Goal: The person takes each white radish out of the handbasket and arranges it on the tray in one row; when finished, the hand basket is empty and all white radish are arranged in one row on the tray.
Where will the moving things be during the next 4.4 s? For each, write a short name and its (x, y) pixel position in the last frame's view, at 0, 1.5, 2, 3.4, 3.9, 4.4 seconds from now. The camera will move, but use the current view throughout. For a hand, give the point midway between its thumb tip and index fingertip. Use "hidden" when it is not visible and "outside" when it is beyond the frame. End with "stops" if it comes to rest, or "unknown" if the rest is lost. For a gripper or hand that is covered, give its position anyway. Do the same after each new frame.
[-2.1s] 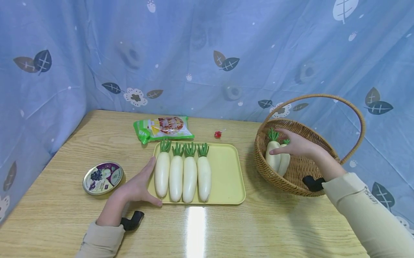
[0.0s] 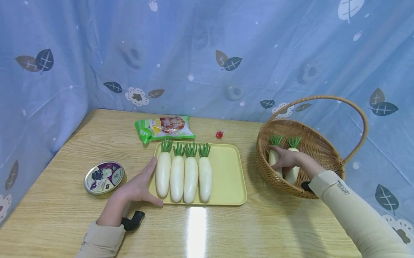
white radish with green top: (276, 161) (282, 152) (286, 149) (288, 165) (279, 172) (268, 177)
right hand: (271, 158) (279, 145) (284, 142) (286, 155) (278, 162) (266, 167)

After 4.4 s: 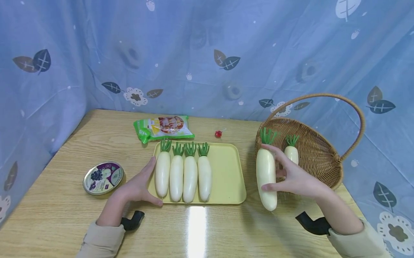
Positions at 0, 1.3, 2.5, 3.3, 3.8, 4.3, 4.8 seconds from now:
white radish with green top: (267, 176) (232, 177) (219, 178) (216, 177) (216, 178) (220, 179) (216, 179)
right hand: (264, 166) (229, 168) (217, 171) (213, 169) (214, 169) (218, 169) (214, 169)

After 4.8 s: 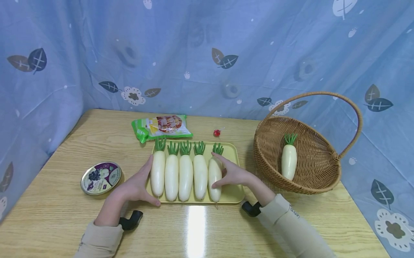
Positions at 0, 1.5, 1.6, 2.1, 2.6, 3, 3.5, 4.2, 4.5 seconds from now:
right hand: (213, 169) (237, 156) (241, 154) (258, 143) (272, 135) (280, 132) (287, 133) (289, 142) (289, 146)

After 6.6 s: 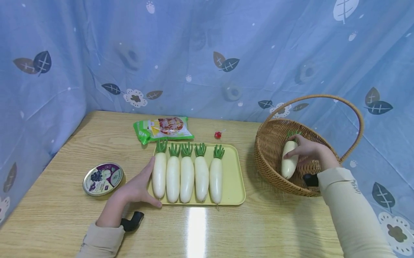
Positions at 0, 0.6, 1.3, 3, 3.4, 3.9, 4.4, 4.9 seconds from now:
white radish with green top: (290, 158) (295, 153) (292, 153) (255, 179) (245, 181) (235, 183) (233, 181) (232, 177)
right hand: (289, 148) (294, 141) (292, 140) (252, 164) (241, 166) (232, 170) (231, 168) (229, 165)

